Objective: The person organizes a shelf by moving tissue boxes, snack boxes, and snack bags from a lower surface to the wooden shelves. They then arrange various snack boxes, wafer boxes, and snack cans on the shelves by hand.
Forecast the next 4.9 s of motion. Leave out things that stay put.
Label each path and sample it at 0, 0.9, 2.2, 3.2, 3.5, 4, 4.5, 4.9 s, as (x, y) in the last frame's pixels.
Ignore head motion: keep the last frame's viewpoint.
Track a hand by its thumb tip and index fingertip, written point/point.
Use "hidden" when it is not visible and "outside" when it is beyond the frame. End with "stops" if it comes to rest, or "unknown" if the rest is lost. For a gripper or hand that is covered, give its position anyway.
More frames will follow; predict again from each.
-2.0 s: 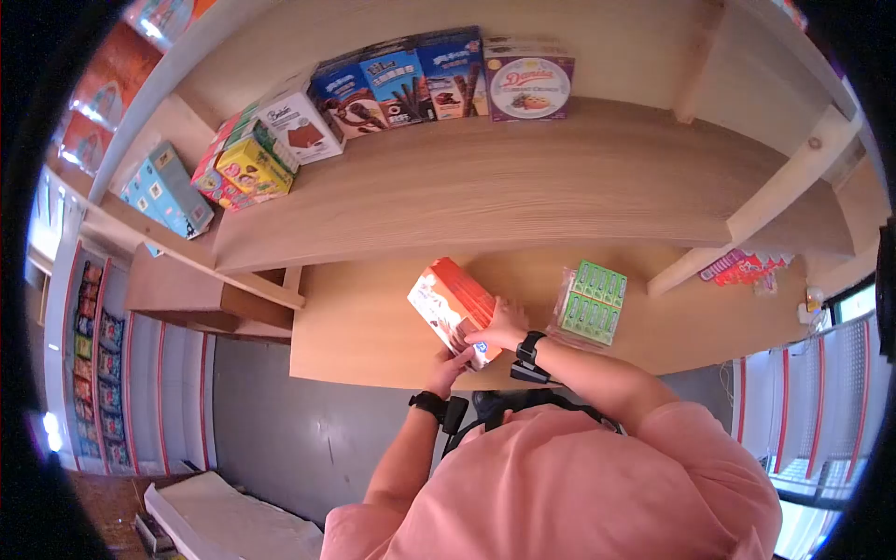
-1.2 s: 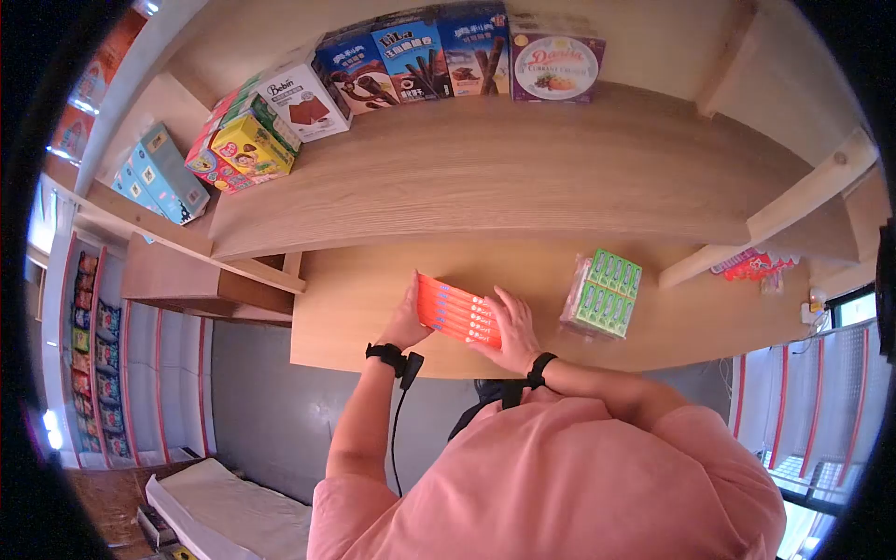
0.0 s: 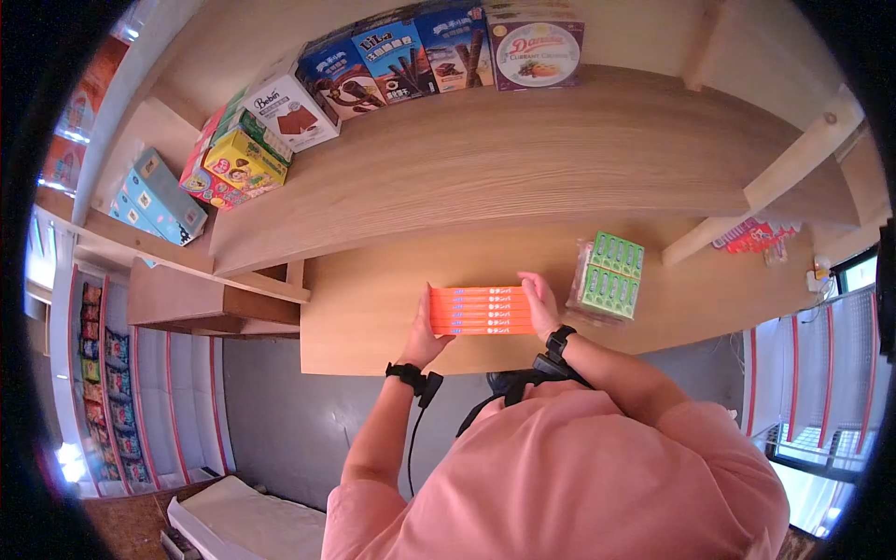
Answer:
stack of orange and white wafer boxes: (480, 311) (500, 326) (651, 105) (632, 69) (642, 69) (651, 75) stops
left hand: (457, 335)/(425, 283) (461, 346)/(461, 310) (547, 146)/(506, 99) (487, 160)/(473, 151) (484, 162)/(471, 155) (483, 156)/(477, 152) (572, 306)/(560, 285) (593, 286)/(572, 281)
right hand: (523, 281)/(519, 275) (511, 339)/(491, 299) (684, 137)/(659, 64) (657, 67)/(647, 14) (685, 102)/(690, 77) (685, 275)/(693, 267) (638, 296)/(632, 305) (637, 295)/(617, 298)

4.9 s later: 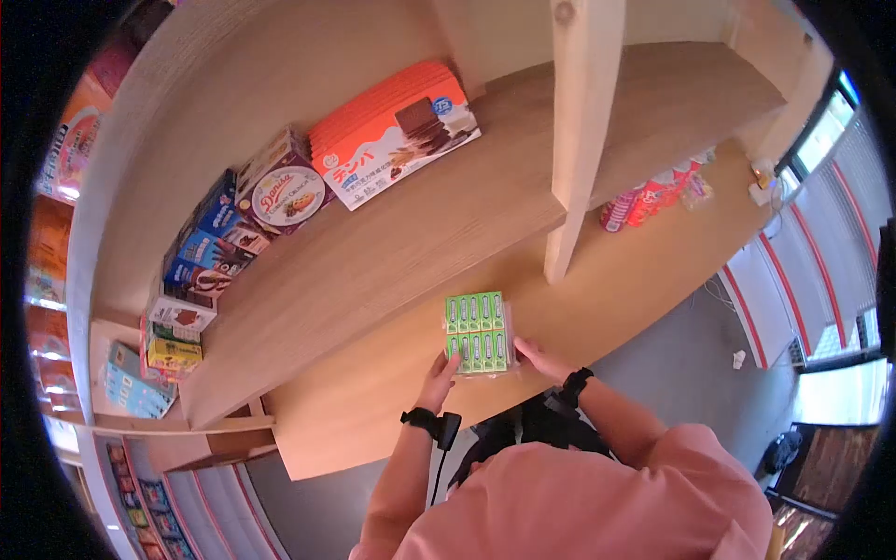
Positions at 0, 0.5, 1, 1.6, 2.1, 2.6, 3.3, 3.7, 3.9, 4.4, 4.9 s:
white and yellow cracker boxes: hidden hidden (548, 212) (548, 212) (548, 212) (548, 212) (568, 228) (579, 237) (586, 248) (623, 294) (626, 293)
left hand: (458, 353)/(451, 348) (466, 371)/(455, 370) (468, 458)/(460, 449) (524, 514)/(519, 513) (540, 472)/(531, 474) (609, 508)/(596, 509) (590, 516)/(585, 521) (576, 508)/(566, 512) (567, 504)/(559, 508) (565, 412)/(548, 403) (620, 319)/(590, 281)
right hand: (516, 338)/(507, 343) (511, 343)/(504, 357) (611, 381)/(608, 379) (629, 380)/(632, 372) (637, 332)/(637, 329) (542, 211)/(543, 191) (521, 218)/(527, 194) (597, 270)/(599, 221) (600, 276)/(605, 223) (644, 306)/(626, 267) (648, 312)/(632, 269)

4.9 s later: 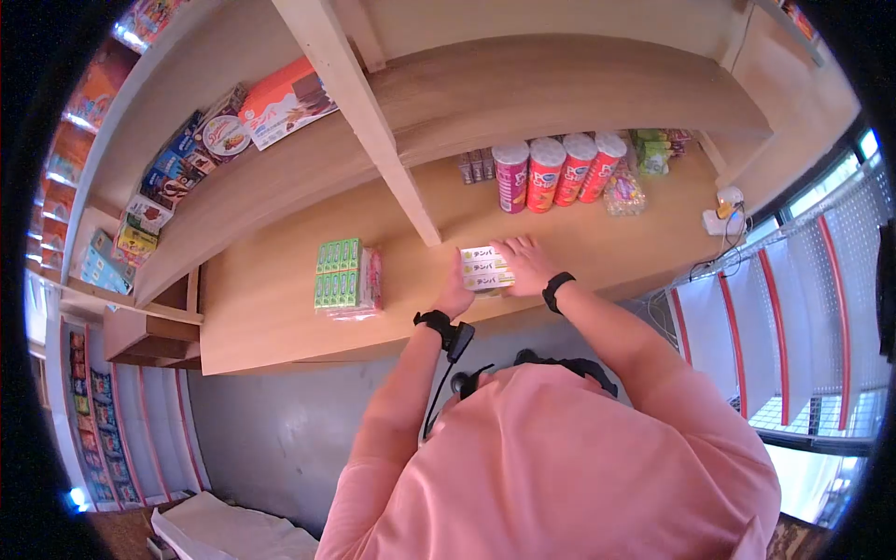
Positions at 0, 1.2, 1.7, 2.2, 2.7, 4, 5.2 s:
white and yellow cracker boxes: (487, 267) (480, 230) (495, 119) (432, 49) (418, 45) stops
pair of pink and red chip cans: (528, 176) (528, 176) (528, 176) (528, 176) (528, 176) (527, 178) (447, 270)
left hand: (477, 292)/(456, 248) (491, 266)/(467, 225) (475, 285)/(441, 222) (371, 375)/(359, 359) (379, 435)/(368, 426) (422, 365)/(408, 350) (370, 342)/(352, 329)
right hand: (505, 292)/(495, 244) (498, 230)/(490, 206) (520, 141)/(510, 75) (445, 58)/(427, 19) (433, 49)/(431, 11) (535, 182)/(549, 146) (430, 282)/(412, 236)

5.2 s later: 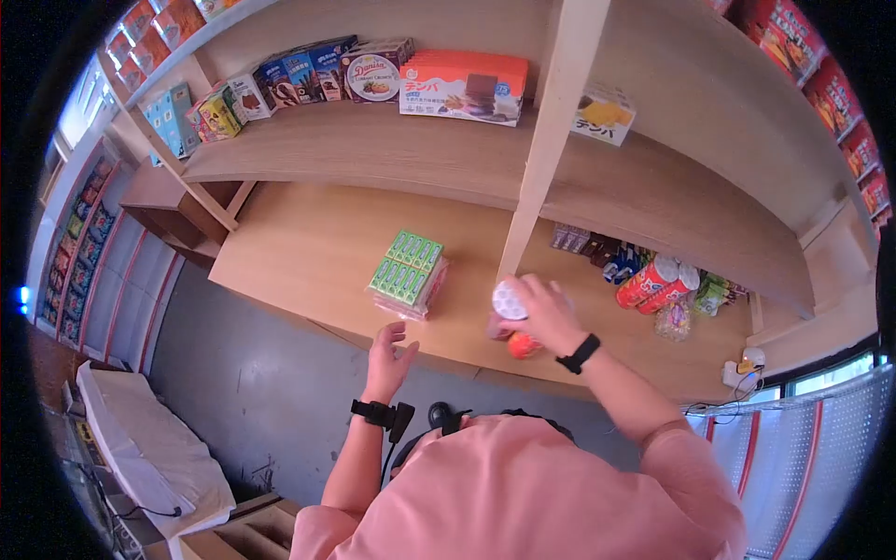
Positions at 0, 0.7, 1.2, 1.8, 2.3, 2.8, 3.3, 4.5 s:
pair of pink and red chip cans: (515, 318) (449, 237) (460, 235) (474, 232) stops
gray-purple cracker boxes: (570, 239) (570, 239) (570, 239) (570, 239) (561, 261) (550, 285) (555, 329) (698, 168)
left hand: (415, 348)/(402, 326) (354, 373)/(348, 363) (353, 371)/(347, 356) (363, 386)/(355, 374) (378, 368)/(370, 353) (475, 325)/(472, 301) (534, 352)/(548, 298) (618, 196)/(610, 189)
right hand: (506, 325)/(511, 277) (438, 218)/(461, 193) (418, 215)/(452, 197) (567, 240)/(574, 231) (543, 231)/(555, 216) (552, 310)/(575, 286) (558, 357)/(569, 319) (701, 197)/(713, 149)

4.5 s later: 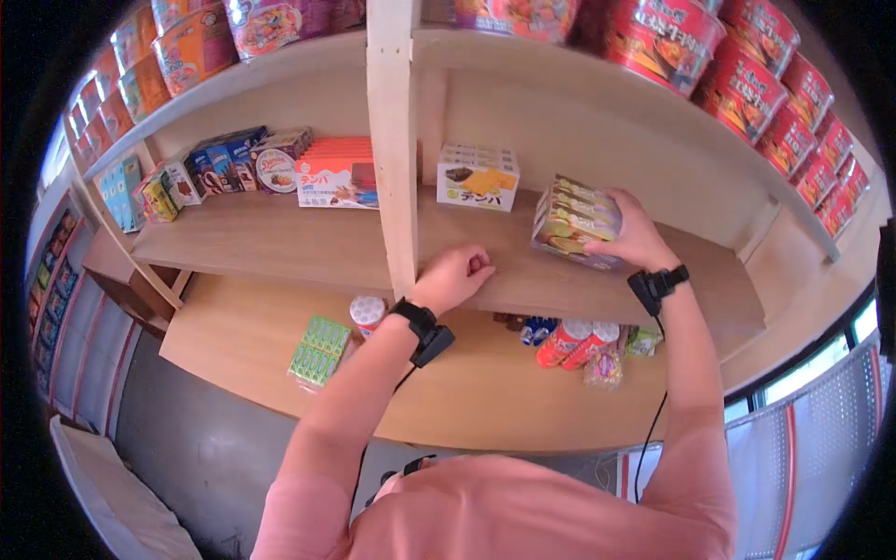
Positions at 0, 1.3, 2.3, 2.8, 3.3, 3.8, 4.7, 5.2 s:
gray-purple cracker boxes: (577, 223) (548, 186) stops
dark brown cracker boxes: (510, 322) (510, 322) hidden hidden (480, 390) (633, 253) (615, 202) (615, 200)
right hand: (589, 252)/(603, 194) (558, 198)/(574, 174) (504, 313)/(517, 299) (482, 327)/(494, 305) (485, 406)/(502, 370) (653, 293)/(659, 229) (615, 223)/(643, 183) (619, 213)/(628, 190)

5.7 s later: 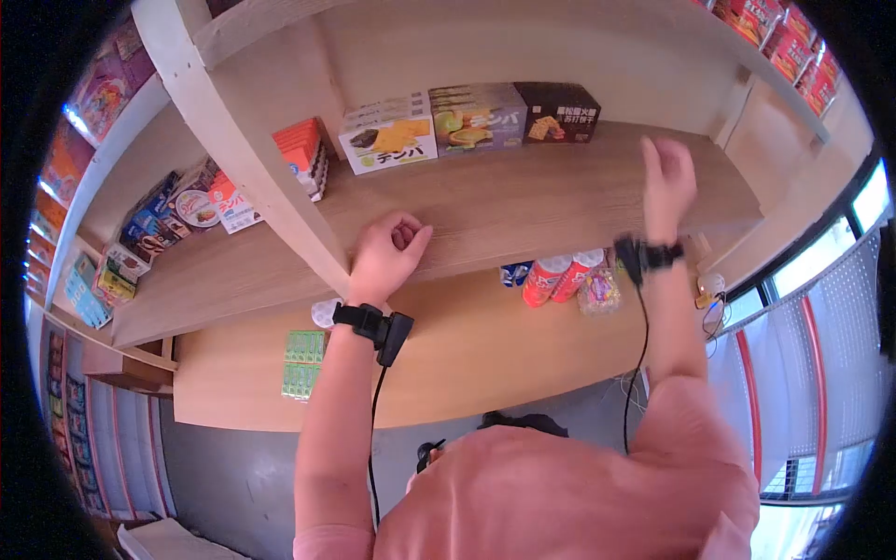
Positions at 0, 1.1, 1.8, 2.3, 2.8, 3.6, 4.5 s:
pair of red chip cans: (560, 277) (515, 317) (433, 295) (444, 289) (444, 289) (444, 289) hidden
blue and white snack packs: (515, 274) (515, 274) (515, 274) hidden hidden (517, 304) (668, 161)
left hand: (429, 232)/(418, 234) (430, 233)/(419, 235) (427, 231)/(417, 234) (428, 231)/(417, 233) (424, 230)/(414, 232) (437, 214)/(426, 216) (523, 212)/(515, 209)
right hand: (636, 150)/(652, 147) (506, 327)/(519, 290) (404, 287)/(406, 270) (482, 262)/(502, 240) (494, 243)/(507, 230) (520, 338)/(545, 305) (687, 201)/(699, 147)

